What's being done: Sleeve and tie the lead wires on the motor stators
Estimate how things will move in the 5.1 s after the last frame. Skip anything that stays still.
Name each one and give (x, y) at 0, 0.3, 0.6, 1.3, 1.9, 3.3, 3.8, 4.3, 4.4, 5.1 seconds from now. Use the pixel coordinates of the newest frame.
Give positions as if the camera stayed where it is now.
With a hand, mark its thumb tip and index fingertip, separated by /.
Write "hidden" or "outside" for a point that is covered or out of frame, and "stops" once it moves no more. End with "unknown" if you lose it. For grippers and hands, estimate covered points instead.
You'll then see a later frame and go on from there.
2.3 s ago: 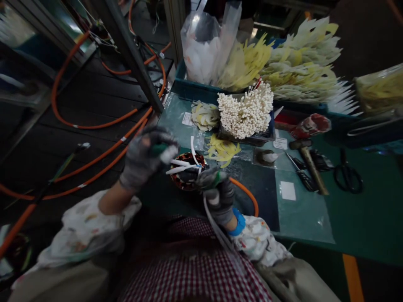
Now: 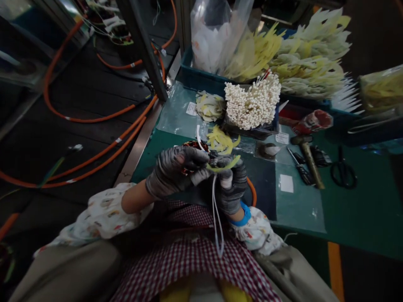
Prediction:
copper-wound stator with orange cable: (196, 159) (189, 161) (191, 157) (187, 170) (186, 168) (207, 168) (209, 165) (191, 157) stops
curved yellow insulation strip: (225, 166) (209, 168) (203, 162) (194, 155) (193, 153) (203, 156) (209, 154) hidden hidden hidden
left hand: (211, 167)/(209, 161) (186, 148)/(176, 129) (192, 154)/(192, 145) (178, 177)/(171, 159) (177, 193)/(169, 161) (207, 183)/(199, 155) (206, 182)/(204, 154) (189, 159)/(184, 136) (185, 164)/(195, 161) (175, 168)/(191, 171)
right hand: (217, 168)/(218, 161) (203, 173)/(203, 163) (184, 168)/(183, 159) (181, 186)/(173, 181) (182, 187)/(173, 184) (213, 179)/(209, 161) (211, 173)/(211, 152) (197, 158)/(189, 156) (207, 150)/(199, 147) (276, 127)/(279, 125)

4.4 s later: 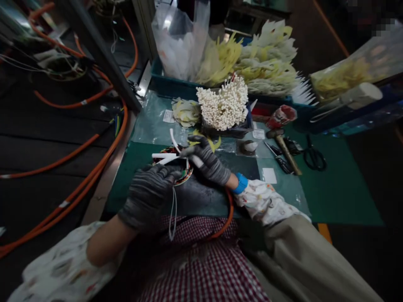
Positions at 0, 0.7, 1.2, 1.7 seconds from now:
left hand: (168, 175)/(179, 170) (157, 182)/(176, 181) (185, 181)/(182, 179) (185, 179)/(183, 178)
right hand: (189, 157)/(180, 155) (247, 125)/(250, 124) (218, 176)/(219, 178) (179, 171)/(180, 169)

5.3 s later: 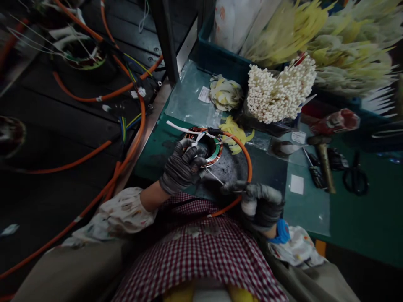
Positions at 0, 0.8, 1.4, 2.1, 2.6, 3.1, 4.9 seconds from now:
copper-wound stator with orange cable: (204, 148) (202, 148) (203, 148) (199, 147) (195, 147) hidden (224, 155)
small grey pointed glue bottle: (287, 148) (287, 148) (287, 148) (287, 148) (284, 148) (265, 158) (245, 170)

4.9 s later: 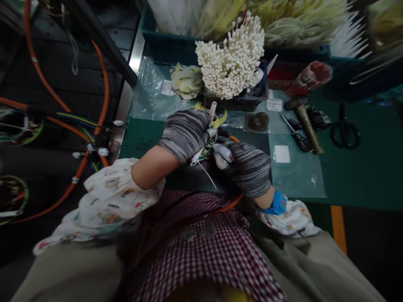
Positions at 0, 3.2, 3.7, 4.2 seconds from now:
copper-wound stator with orange cable: (205, 144) hidden outside outside

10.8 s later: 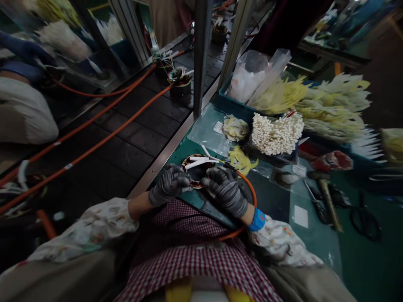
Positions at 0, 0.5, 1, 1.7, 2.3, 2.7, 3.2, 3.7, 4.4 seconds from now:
curved yellow insulation strip: hidden hidden hidden hidden hidden hidden (238, 168) (234, 174) (223, 176)
right hand: (205, 186)/(201, 182) (230, 197)/(245, 179) (230, 202)/(230, 198) unknown

